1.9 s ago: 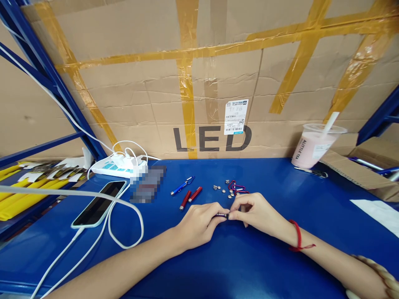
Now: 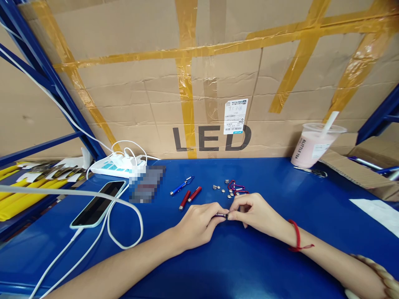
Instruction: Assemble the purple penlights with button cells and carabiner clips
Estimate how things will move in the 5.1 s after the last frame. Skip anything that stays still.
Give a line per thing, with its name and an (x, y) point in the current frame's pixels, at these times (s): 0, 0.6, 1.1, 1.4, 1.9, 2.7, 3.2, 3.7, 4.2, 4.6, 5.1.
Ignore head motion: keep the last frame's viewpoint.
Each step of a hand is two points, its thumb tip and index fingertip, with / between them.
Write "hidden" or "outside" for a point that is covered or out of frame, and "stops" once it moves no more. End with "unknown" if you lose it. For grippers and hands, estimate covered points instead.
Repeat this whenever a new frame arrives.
purple penlight body: (221, 215) (220, 215) (221, 215) (221, 214) (221, 214) (220, 214) (221, 214) (221, 214) (220, 225) (220, 218) (220, 217)
silver penlight end cap: (227, 216) (227, 216) (227, 216) (226, 216) (226, 216) (226, 216) (226, 216) (227, 216) (224, 225) (225, 218) (226, 217)
left hand: (223, 216)/(227, 217) (222, 216)/(226, 217) (222, 216)/(225, 217) (221, 216)/(225, 217) (222, 216)/(226, 217) (222, 216)/(226, 216) (222, 216)/(226, 216) (222, 216)/(225, 217) (219, 223)/(229, 227) (222, 221)/(230, 221) (223, 219)/(231, 219)
right hand: (223, 214)/(230, 219) (224, 214)/(231, 219) (223, 213)/(231, 218) (223, 213)/(231, 218) (224, 214)/(231, 219) (223, 215)/(232, 219) (223, 214)/(232, 219) (223, 215)/(231, 219) (216, 229)/(239, 235) (219, 223)/(237, 229) (222, 220)/(232, 223)

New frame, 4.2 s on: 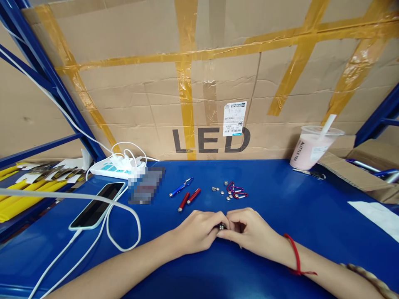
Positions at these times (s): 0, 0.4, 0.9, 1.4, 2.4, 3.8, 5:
purple penlight body: (218, 227) (219, 220) (219, 219) (214, 215) stops
silver penlight end cap: (223, 227) (223, 220) (224, 219) (221, 213) (222, 209) (224, 206) (225, 215)
left hand: (218, 224)/(227, 229) (220, 223)/(229, 223) (222, 221)/(230, 221) (220, 215)/(226, 213) (218, 211)/(221, 211) stops
right hand: (215, 231)/(238, 237) (218, 225)/(235, 231) (221, 222)/(231, 225) (223, 217)/(227, 219) (224, 211)/(225, 213) (226, 209)/(219, 205) (223, 218)/(223, 216)

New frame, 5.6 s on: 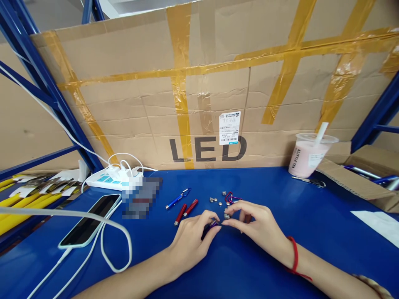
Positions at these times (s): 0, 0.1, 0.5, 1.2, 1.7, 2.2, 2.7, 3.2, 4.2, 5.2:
silver penlight end cap: (227, 217) (227, 217) (224, 218) (221, 216) (220, 217) (219, 217) (219, 218) (219, 220) (223, 223) (226, 224)
left hand: (217, 225)/(218, 222) (217, 225)/(218, 222) (214, 223)/(218, 219) (212, 223)/(215, 217) (215, 225)/(216, 215) (215, 226)/(216, 217) (215, 226)/(217, 218) (212, 225)/(218, 219) (220, 226)/(221, 225) (219, 228)/(225, 227)
right hand: (225, 221)/(225, 215) (225, 221)/(226, 216) (224, 222)/(220, 217) (224, 215)/(217, 214) (223, 215)/(220, 217) (223, 217)/(219, 219) (222, 218)/(218, 219) (223, 217)/(219, 218) (223, 221)/(226, 223) (224, 226)/(227, 227)

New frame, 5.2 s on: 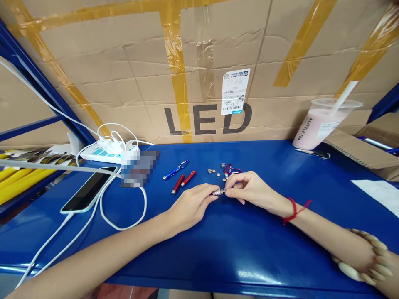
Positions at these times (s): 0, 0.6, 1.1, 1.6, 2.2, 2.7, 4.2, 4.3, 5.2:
purple penlight body: (216, 193) (215, 201) (215, 195) (212, 183) (205, 186) (208, 192) (213, 196) (213, 197) (208, 193)
silver penlight end cap: (223, 192) (221, 201) (223, 207) (219, 190) (210, 189) (212, 194) (223, 201) (223, 201) (219, 198)
left hand: (216, 195)/(222, 194) (216, 203)/(219, 204) (214, 194)/(223, 190) (210, 186)/(218, 184) (204, 186)/(207, 190) (207, 193)/(208, 196) (216, 200)/(224, 198) (216, 200)/(224, 197) (214, 193)/(218, 188)
right hand: (221, 193)/(224, 194) (220, 199)/(228, 213) (218, 195)/(223, 206) (216, 187)/(220, 184) (207, 186)/(211, 185) (210, 194)/(215, 195) (220, 198)/(220, 205) (220, 198)/(219, 205) (219, 188)/(222, 199)

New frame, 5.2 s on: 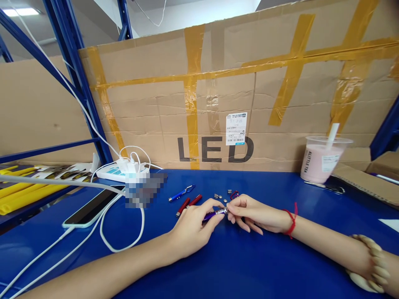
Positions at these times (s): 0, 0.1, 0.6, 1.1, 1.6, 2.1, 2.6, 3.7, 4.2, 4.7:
purple penlight body: (214, 214) (214, 214) (213, 213) (206, 205) (207, 206) (210, 212) (212, 213) (212, 210) (214, 214) (215, 215)
silver penlight end cap: (226, 211) (225, 212) (230, 255) (230, 255) (227, 227) (224, 206) (224, 205) (222, 205) (225, 211) (226, 212)
left hand: (221, 214)/(225, 211) (221, 214)/(225, 211) (218, 211)/(223, 212) (213, 202)/(212, 200) (215, 205)/(214, 201) (219, 212)/(218, 206) (220, 213)/(220, 211) (218, 210)/(219, 212) (221, 216)/(221, 218) (222, 217)/(222, 219)
right hand: (225, 206)/(230, 223) (224, 206)/(230, 223) (223, 205)/(228, 219) (234, 282)/(218, 247) (219, 224)/(220, 227) (221, 209)/(225, 209) (222, 206)/(220, 206) (221, 203)/(220, 207) (221, 214)/(227, 216) (222, 215)/(227, 216)

